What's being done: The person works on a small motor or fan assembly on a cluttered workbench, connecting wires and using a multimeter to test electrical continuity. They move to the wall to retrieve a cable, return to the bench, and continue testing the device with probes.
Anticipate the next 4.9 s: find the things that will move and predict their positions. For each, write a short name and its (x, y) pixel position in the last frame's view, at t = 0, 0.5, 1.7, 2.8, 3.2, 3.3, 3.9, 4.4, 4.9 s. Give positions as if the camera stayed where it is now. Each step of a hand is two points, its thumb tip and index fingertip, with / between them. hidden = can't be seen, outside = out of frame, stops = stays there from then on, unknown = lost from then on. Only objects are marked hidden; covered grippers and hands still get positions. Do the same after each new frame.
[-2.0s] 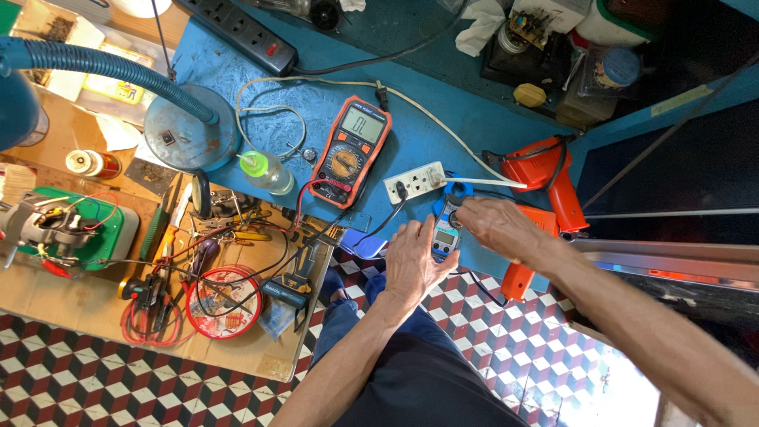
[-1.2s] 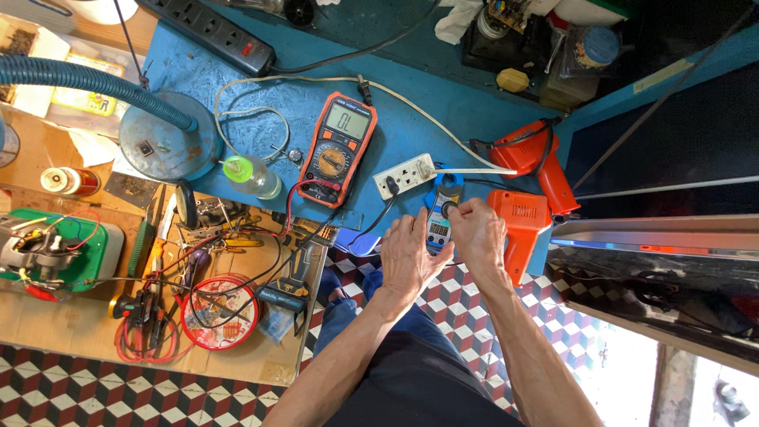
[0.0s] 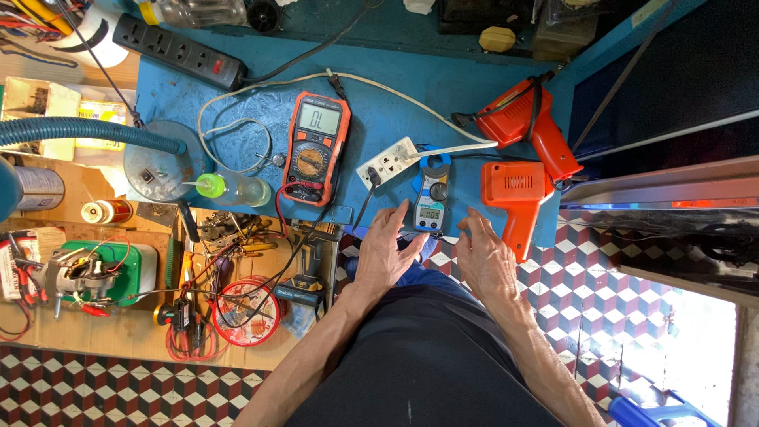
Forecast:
black plug with cord: (375, 176) (375, 176) (375, 176) (367, 166) stops
left hand: (426, 239)/(406, 201) (424, 239)/(405, 202) (421, 238)/(403, 200) (374, 177)/(367, 155) (375, 176)/(368, 155) (375, 177)/(369, 157) (373, 175)/(367, 156) (375, 167)/(370, 163) (375, 173)/(365, 165)
right hand: (465, 236)/(471, 211) (465, 235)/(469, 212) (460, 237)/(468, 208) (462, 239)/(467, 207) (440, 235)/(439, 218) (410, 242)/(408, 229) (379, 243)/(379, 220) (397, 206)/(389, 186) (394, 210)/(391, 205)

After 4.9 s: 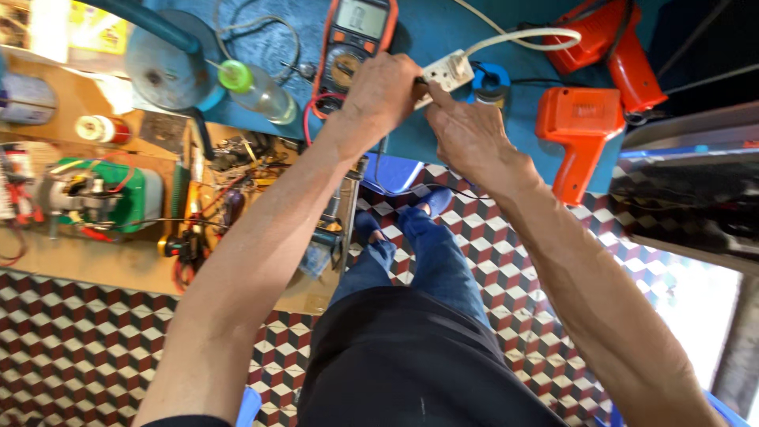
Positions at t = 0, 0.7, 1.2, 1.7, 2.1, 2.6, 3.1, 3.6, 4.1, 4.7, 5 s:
white power strip: (441, 78) (444, 60) (447, 67) (448, 64) (448, 62) (451, 61) (440, 66) (441, 69) (444, 69) (437, 67) (437, 67)
black plug with cord: (420, 83) (416, 63) (422, 71) (421, 70) (422, 70) (430, 67) (406, 81) (364, 161) (371, 157) (385, 172) (422, 183)
white plug with cord: (460, 65) (462, 48) (465, 56) (465, 53) (464, 52) (468, 49) (463, 54) stops
left hand: (427, 88)/(417, 78) (428, 72)/(423, 57) (428, 80)/(425, 64) (427, 79)/(424, 59) (430, 81)/(422, 58) (448, 63)/(436, 46) (393, 100)/(386, 62) (368, 180)/(366, 158) (376, 174)/(375, 156) (391, 185)/(388, 170) (423, 195)/(423, 188)
right hand: (445, 133)/(442, 128) (431, 136)/(431, 124) (439, 134)/(436, 122) (428, 145)/(430, 133) (430, 147)/(431, 137) (428, 143)/(429, 131) (427, 139)/(426, 140) (426, 143)/(426, 141) (427, 148)/(430, 143) (423, 207)/(417, 186) (415, 241)/(420, 210)

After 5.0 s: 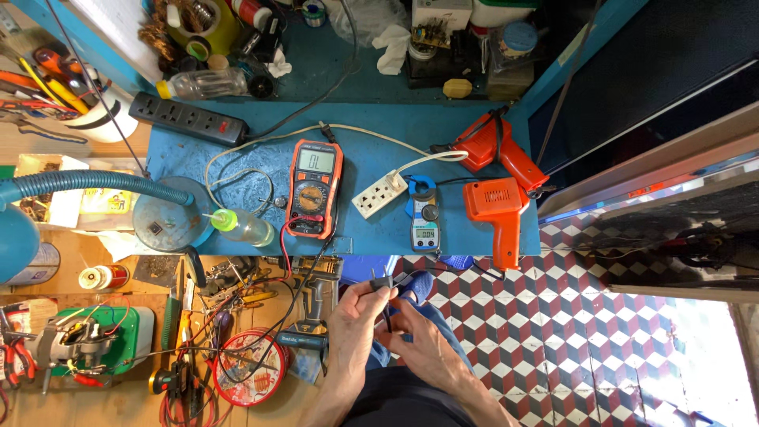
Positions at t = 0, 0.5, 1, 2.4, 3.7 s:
black plug with cord: (381, 283) (393, 283) (332, 277) hidden hidden
white plug with cord: (396, 181) (396, 181) (396, 181) (384, 182) (180, 110)
left hand: (381, 292)/(382, 287) (392, 287)/(391, 283) (330, 283)/(337, 278) (367, 215)/(363, 195) (393, 210)/(385, 192)
right hand: (383, 335)/(384, 307) (398, 323)/(392, 318) (350, 342)/(348, 317) (371, 187)/(372, 179) (163, 112)/(181, 109)

